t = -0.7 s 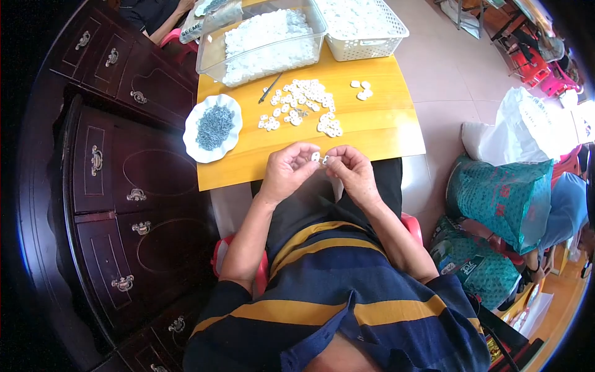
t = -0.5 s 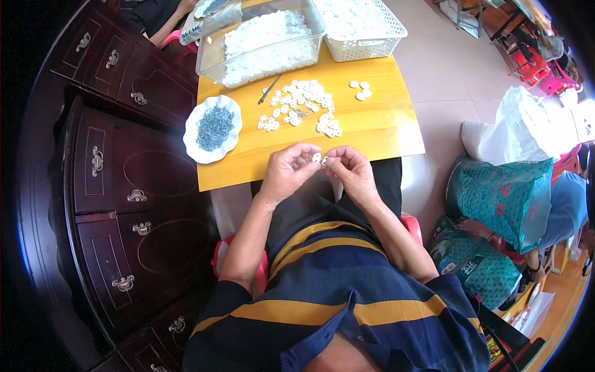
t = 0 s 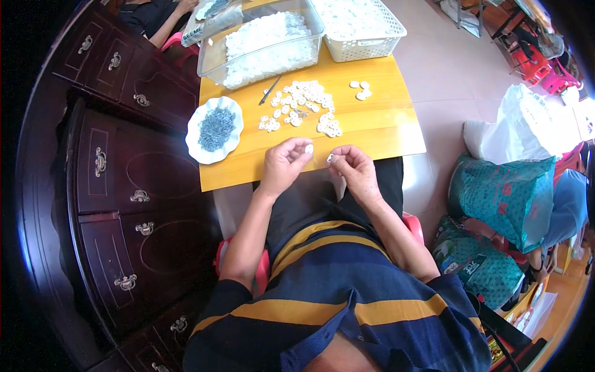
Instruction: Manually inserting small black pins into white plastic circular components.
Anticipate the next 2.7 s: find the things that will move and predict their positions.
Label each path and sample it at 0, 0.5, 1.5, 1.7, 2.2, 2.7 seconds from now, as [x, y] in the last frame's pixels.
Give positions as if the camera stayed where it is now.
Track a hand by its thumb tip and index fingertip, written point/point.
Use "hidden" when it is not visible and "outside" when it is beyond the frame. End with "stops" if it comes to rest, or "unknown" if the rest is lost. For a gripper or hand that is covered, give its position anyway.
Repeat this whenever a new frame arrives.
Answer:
white plastic disc: [309, 149] [294, 137] stops
white plastic disc with dark pin: [330, 158] [343, 151] [321, 165] stops
left hand: [311, 156]/[311, 145] [307, 166]/[309, 153] [303, 161]/[305, 156] [308, 163]/[309, 152] [313, 166]/[314, 153] [309, 166]/[311, 147]
right hand: [332, 158]/[329, 156] [347, 149]/[344, 147] [324, 164]/[323, 161] stops

